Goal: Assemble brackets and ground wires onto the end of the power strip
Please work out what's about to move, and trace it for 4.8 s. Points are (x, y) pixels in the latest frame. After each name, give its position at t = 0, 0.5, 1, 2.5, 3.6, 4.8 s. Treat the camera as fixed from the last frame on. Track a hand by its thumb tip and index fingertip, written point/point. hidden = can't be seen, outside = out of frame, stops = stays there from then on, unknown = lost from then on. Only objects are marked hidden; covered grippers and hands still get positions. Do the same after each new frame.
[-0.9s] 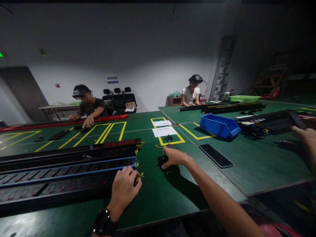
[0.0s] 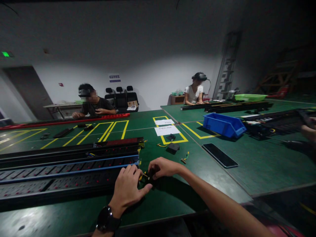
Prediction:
left hand: (149, 183)/(142, 178) (147, 181)/(142, 177) (143, 179)/(141, 176) (141, 176)/(141, 177) stops
right hand: (155, 180)/(149, 174) (148, 177)/(146, 172) (148, 179)/(149, 174) (146, 175)/(144, 172) stops

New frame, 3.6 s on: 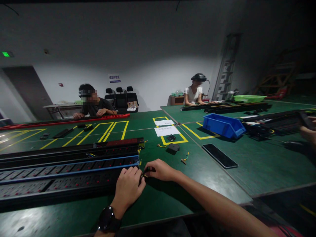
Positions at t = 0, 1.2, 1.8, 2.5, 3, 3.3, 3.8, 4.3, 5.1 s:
right hand: (147, 175)/(144, 173) (147, 175)/(145, 173) (147, 175)/(145, 173) (147, 175)/(145, 173) (148, 175)/(146, 174) (148, 175)/(147, 174) (147, 176)/(146, 174) (147, 175)/(145, 173) (170, 175)/(172, 171)

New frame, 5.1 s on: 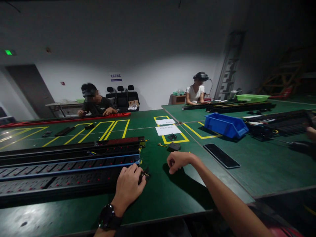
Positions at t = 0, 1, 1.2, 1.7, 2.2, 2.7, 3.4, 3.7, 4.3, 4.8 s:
small metal screw: (170, 172) (151, 163) (152, 160) (148, 151) (138, 145) hidden hidden hidden hidden hidden
left hand: (143, 175)/(142, 175) (149, 170)/(151, 167) (152, 161)/(153, 162) (145, 149)/(146, 150) (135, 144)/(135, 145) (136, 146)/(136, 147) (136, 145)/(137, 146) (135, 144)/(134, 148) (138, 143)/(134, 149) (138, 143)/(135, 148)
right hand: (171, 174)/(173, 170) (152, 165)/(153, 167) (152, 160)/(154, 164) (150, 150)/(149, 153) (146, 154)/(141, 145) (147, 154)/(142, 145) (146, 155)/(141, 149) (149, 153)/(144, 149) stops

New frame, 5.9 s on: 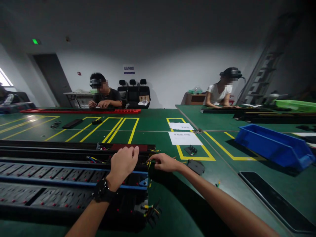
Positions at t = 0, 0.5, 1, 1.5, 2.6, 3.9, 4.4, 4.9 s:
left hand: (137, 148)/(134, 156) (136, 153)/(133, 160) (136, 153)/(133, 161) (136, 153)/(133, 161) (144, 152)/(144, 154) (146, 157)/(145, 158) (147, 158)/(145, 158) (147, 157)/(147, 157)
right hand: (157, 166)/(148, 162) (152, 170)/(143, 165) (154, 164)/(147, 163) (154, 166)/(148, 162) (160, 156)/(160, 155) (156, 156)/(154, 161) (155, 164)/(151, 157) (154, 167)/(151, 158)

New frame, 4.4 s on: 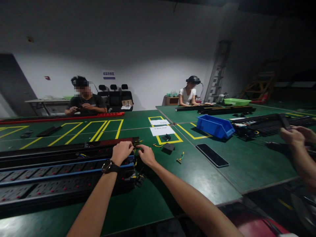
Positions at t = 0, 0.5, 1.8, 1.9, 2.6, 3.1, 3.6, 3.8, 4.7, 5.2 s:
black plastic bracket: (167, 151) (167, 151) (167, 151) (167, 151) (167, 151) (167, 151) (168, 146) (167, 146) (139, 149) (138, 147)
right hand: (140, 151)/(136, 147) (139, 153)/(136, 148) (171, 140)/(169, 138) (174, 139)/(173, 137) (171, 142)/(169, 140) (175, 141)/(176, 143) (167, 148)/(170, 145) (168, 150)/(171, 144) (141, 149)/(141, 150) (142, 146)/(140, 149)

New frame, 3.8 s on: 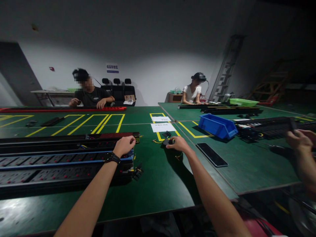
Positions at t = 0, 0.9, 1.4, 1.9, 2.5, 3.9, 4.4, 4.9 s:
black plastic bracket: (166, 142) (138, 143) (137, 142) (137, 142) (137, 145) (136, 146) (137, 146) (139, 144)
right hand: (167, 146)/(170, 141) (140, 144)/(140, 145) (141, 141)/(139, 144) (139, 143)/(138, 142) (140, 151)/(134, 143) (139, 153)/(134, 142) (138, 154)/(134, 143) (140, 149)/(139, 141)

